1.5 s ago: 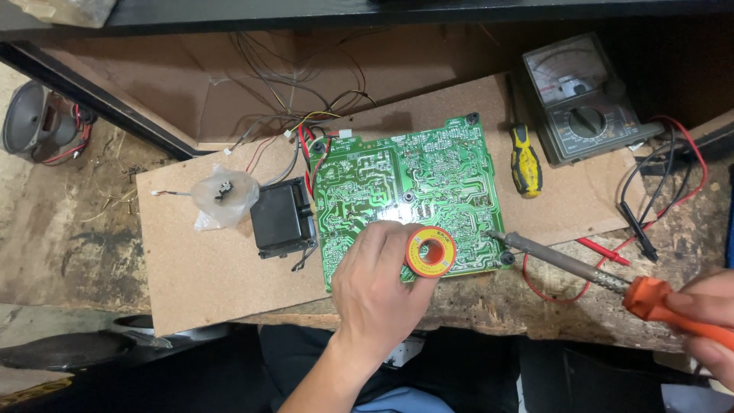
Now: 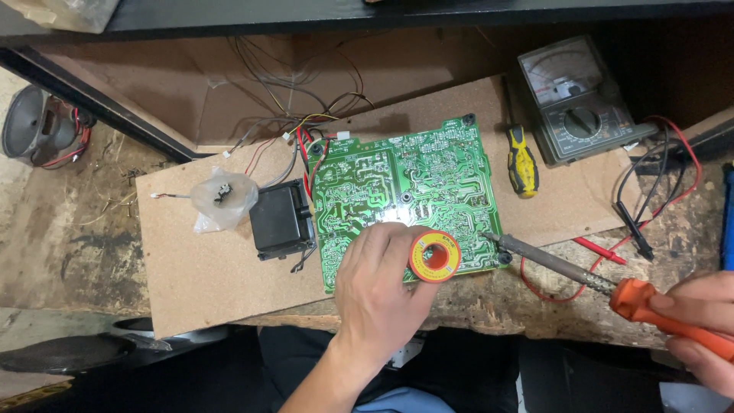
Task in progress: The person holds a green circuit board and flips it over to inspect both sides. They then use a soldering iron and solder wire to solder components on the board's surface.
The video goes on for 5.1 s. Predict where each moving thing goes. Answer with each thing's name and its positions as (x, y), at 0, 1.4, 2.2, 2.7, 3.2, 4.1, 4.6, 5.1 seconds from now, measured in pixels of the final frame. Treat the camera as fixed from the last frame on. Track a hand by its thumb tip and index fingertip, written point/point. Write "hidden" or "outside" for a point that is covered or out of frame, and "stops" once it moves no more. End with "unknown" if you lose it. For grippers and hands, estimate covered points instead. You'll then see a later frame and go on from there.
orange solder wire spool with yellow label: (434, 256) (455, 245) (455, 245) (457, 244) (448, 241) (443, 238) (443, 245) (453, 287)
orange-handled soldering iron: (620, 294) (613, 300) (613, 300) (612, 301) (612, 302) (624, 301) (609, 313) (588, 328)
left hand: (443, 254)/(423, 236) (458, 254)/(437, 230) (458, 252)/(438, 229) (461, 252)/(440, 229) (453, 246)/(431, 228) (449, 242)/(429, 223) (452, 247)/(434, 226) (473, 290)/(450, 264)
right hand: (675, 339)/(657, 298) (662, 351)/(647, 304) (662, 350)/(646, 306) (660, 350)/(644, 306) (659, 350)/(643, 308) (680, 353)/(665, 307) unknown

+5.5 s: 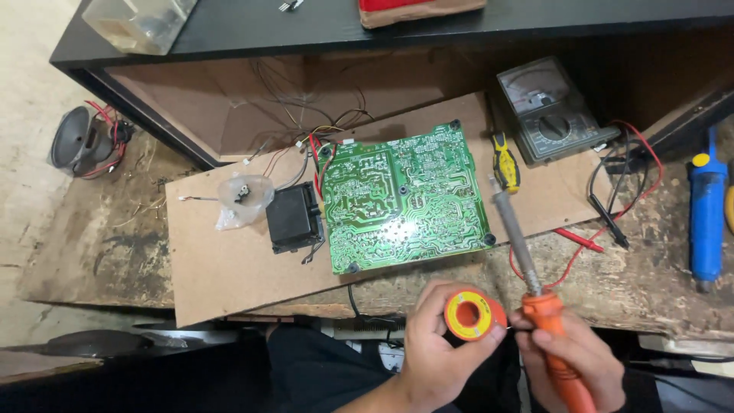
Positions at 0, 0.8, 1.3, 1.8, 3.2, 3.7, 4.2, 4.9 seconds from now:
orange solder wire spool with yellow label: (470, 315) (427, 270) (428, 264) (434, 261) (441, 257) (443, 257) (485, 322) (432, 249)
orange-handled soldering iron: (539, 301) (627, 311) (594, 299) (600, 282) (601, 292) (598, 289) (570, 295) (612, 329)
left hand: (502, 326)/(481, 299) (438, 270)/(419, 250) (438, 269)/(420, 248) (443, 268)/(422, 245) (447, 263)/(427, 243) (454, 263)/(430, 244) (509, 330)/(492, 297) (443, 252)/(426, 227)
right hand: (521, 335)/(530, 332) (695, 359)/(677, 315) (642, 322)/(639, 294) (657, 296)/(641, 271) (655, 313)/(643, 285) (650, 311)/(641, 284) (565, 344)/(566, 328) (647, 343)/(590, 356)

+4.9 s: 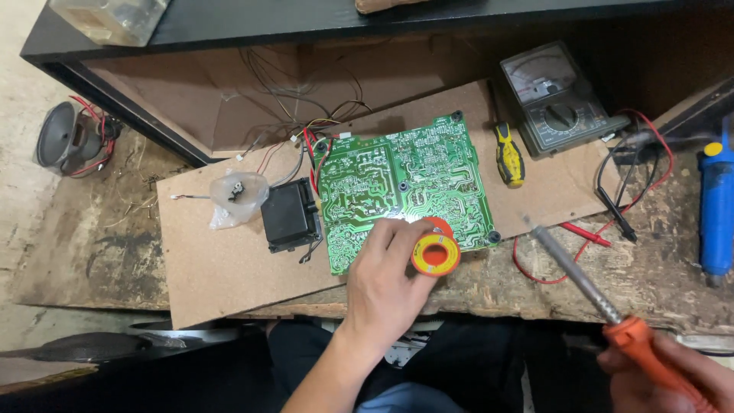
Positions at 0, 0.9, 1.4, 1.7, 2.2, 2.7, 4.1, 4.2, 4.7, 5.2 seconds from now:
orange solder wire spool with yellow label: (435, 251) (440, 241) (443, 241) (447, 239) (447, 240) (446, 240) (446, 241) (448, 241) (453, 240) (457, 238)
orange-handled soldering iron: (622, 329) (592, 333) (589, 335) (587, 336) (586, 337) (595, 331) (585, 345) (580, 342) stops
left hand: (446, 254)/(429, 228) (446, 244)/(430, 218) (448, 246)/(430, 217) (452, 243)/(435, 216) (451, 245)/(435, 218) (451, 244)/(436, 218) (452, 245)/(436, 218) (451, 246)/(437, 220) (454, 245)/(441, 217) (465, 241)/(446, 215)
right hand: (658, 343)/(598, 358) (627, 342)/(588, 369) (624, 387)/(629, 340) (619, 381)/(627, 340) (621, 375)/(621, 344) (641, 369)/(627, 337) (610, 394)/(608, 352) (605, 393)/(600, 351) (615, 381)/(613, 344) (613, 387)/(605, 345)

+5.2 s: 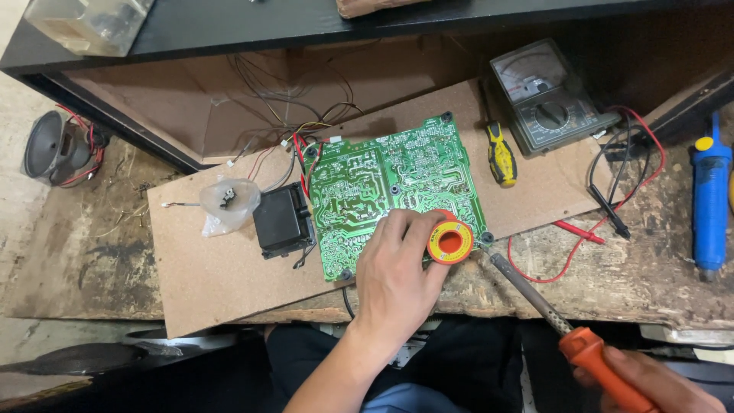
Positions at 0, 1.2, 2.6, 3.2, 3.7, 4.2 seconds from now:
orange solder wire spool with yellow label: (450, 241) (454, 240) (431, 235) (427, 245) (232, 256) (219, 248)
orange-handled soldering iron: (573, 340) (590, 322) (588, 338) (585, 332) outside outside
left hand: (457, 244)/(437, 217) (461, 245)/(442, 216) (437, 237)/(421, 212) (440, 242)/(419, 225) (255, 246)/(226, 251) (246, 242)/(198, 237)
right hand: (609, 385)/(600, 343) (638, 356)/(640, 333) (625, 370)/(626, 347) (622, 361)/(632, 340) unknown

